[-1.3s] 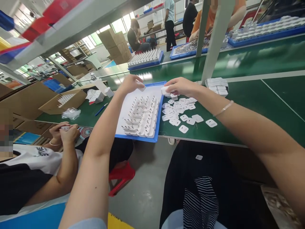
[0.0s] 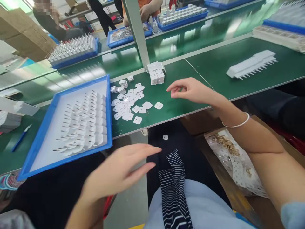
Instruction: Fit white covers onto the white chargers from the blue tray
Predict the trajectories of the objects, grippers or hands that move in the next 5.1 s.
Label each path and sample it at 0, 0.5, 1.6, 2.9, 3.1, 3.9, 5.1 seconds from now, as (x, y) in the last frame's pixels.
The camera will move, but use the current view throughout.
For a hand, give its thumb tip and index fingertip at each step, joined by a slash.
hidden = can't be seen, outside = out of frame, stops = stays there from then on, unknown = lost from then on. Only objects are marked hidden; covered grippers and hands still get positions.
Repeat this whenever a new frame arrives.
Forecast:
pair of white chargers: (234, 72) (234, 72) (234, 72) (194, 105) (171, 130) (138, 140) (158, 135)
white charger cover: (159, 106) (159, 106) (159, 106) (159, 106) (159, 106) (156, 106) (164, 115)
left hand: (148, 162)/(161, 149) (173, 140)/(172, 137) (157, 102)/(163, 99) (178, 126)/(167, 110) (185, 132)/(168, 116) (150, 136)/(141, 126) (171, 137)/(163, 123)
right hand: (169, 96)/(166, 94) (179, 99)/(176, 99) (184, 100)/(181, 100) (185, 110)/(201, 93) (162, 141)/(181, 123) (159, 110)/(156, 104) (162, 121)/(165, 119)

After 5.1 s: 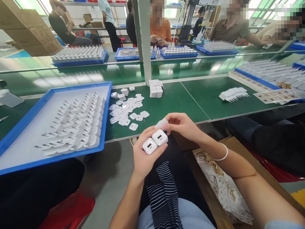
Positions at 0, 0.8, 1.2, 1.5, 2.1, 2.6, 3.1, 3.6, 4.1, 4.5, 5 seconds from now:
pair of white chargers: (155, 141) (168, 140) (162, 140) (163, 142) (162, 144) (162, 145) (163, 144) (164, 144) (163, 144) (161, 146) (163, 142)
white charger cover: (162, 123) (169, 128) (174, 115) (173, 136) (168, 139) (167, 141) (168, 140) (169, 140) (167, 140) (166, 143) (168, 139)
white charger cover: hidden hidden (164, 126) (166, 127) (166, 128) (165, 128) (167, 128) (167, 128) (167, 129) (167, 130) (170, 123)
left hand: (167, 144)/(160, 130) (174, 147)/(172, 133) (171, 146)/(169, 132) (172, 147)/(171, 132) (173, 149)/(172, 134) (173, 148)/(172, 135) (172, 147)/(173, 134) (172, 147)/(172, 134) (174, 148)/(173, 134) (173, 152)/(172, 135) (174, 149)/(172, 134)
right hand: (160, 128)/(162, 127) (170, 127)/(168, 131) (175, 118)/(173, 118) (176, 137)/(170, 135) (172, 139)/(168, 137) (170, 140)/(165, 139) (170, 139)/(166, 138) (169, 140)/(172, 132) (168, 143)/(176, 130) (171, 136)/(170, 127) (171, 126)/(167, 120)

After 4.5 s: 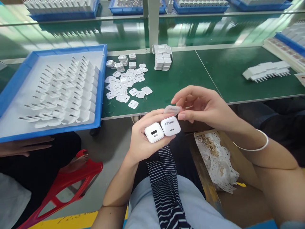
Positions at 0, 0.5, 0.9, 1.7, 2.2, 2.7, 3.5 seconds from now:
pair of white chargers: (163, 130) (166, 124) (166, 126) (168, 126) (171, 128) (173, 129) (167, 130)
white charger cover: (172, 110) (178, 101) (163, 126) (163, 128) (167, 129) (169, 130) (159, 132)
left hand: (176, 137)/(178, 117) (177, 132)/(177, 116) (178, 131)/(175, 124) (176, 132)/(175, 128) (179, 132)/(178, 130) (180, 132)/(180, 132) (179, 137)/(182, 119)
right hand: (176, 118)/(175, 107) (179, 105)/(174, 96) (166, 125)/(158, 126) (164, 127)/(162, 121) (167, 131)/(169, 123) (169, 133)/(170, 123) (174, 114)/(175, 106)

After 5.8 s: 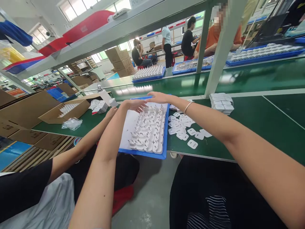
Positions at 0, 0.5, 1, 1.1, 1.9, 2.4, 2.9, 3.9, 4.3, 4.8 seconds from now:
pair of white chargers: outside outside outside outside (192, 166) (182, 163) (187, 160) (236, 172) (244, 180) (246, 182)
white charger cover: hidden hidden hidden hidden hidden (207, 130) (212, 135) (269, 167) (274, 166) (297, 183)
right hand: (147, 101)/(148, 96) outside outside outside (206, 195)/(204, 164) (211, 133)/(209, 128) (216, 136)/(209, 129) (277, 183)/(265, 169) (279, 168)/(271, 166) (302, 190)/(285, 176)

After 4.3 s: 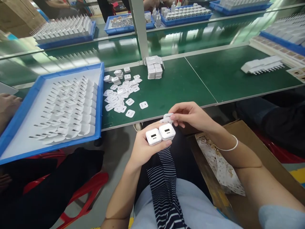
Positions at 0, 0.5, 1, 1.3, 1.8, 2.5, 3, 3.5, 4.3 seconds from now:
white charger cover: (169, 117) (171, 125) (169, 133) (169, 134) (170, 134) (167, 136) (160, 122) (162, 123) (164, 124)
white charger cover: (165, 121) (162, 120) (163, 121) (164, 121) (165, 122) (168, 116) (156, 134) (156, 134) (159, 136)
left hand: (172, 143)/(166, 125) (171, 142)/(167, 124) (172, 143)/(170, 125) (172, 143)/(171, 126) (174, 143)/(172, 127) (170, 144)/(169, 129) (167, 133)/(161, 119) (165, 131)/(162, 119) (166, 132)/(164, 119)
right hand: (169, 118)/(169, 118) (173, 128)/(167, 123) (170, 135)/(164, 133) (170, 136)/(163, 133) (169, 136)/(174, 128) (170, 120)/(173, 119) (160, 137)/(156, 130) (159, 136)/(154, 129) (160, 138)/(168, 122)

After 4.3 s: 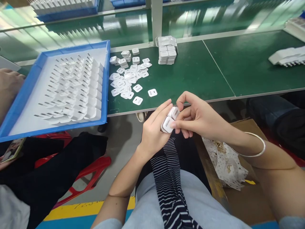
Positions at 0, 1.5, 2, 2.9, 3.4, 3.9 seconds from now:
pair of white chargers: (170, 120) (168, 122) (166, 120) (166, 123) (166, 122) (160, 122)
white charger cover: (174, 113) (175, 116) (173, 114) (172, 115) (173, 117) (167, 116)
white charger cover: (168, 125) (161, 127) (159, 124) (160, 127) (160, 127) (154, 126)
left hand: (176, 121)/(176, 107) (181, 130)/(177, 110) (181, 130)/(176, 107) (178, 129)/(174, 109) (176, 125)/(175, 110) (174, 128)/(169, 107)
right hand: (171, 127)/(181, 111) (172, 128)/(156, 125) (171, 125)/(164, 129) (168, 127)/(155, 124) (177, 125)/(156, 127) (170, 130)/(158, 127)

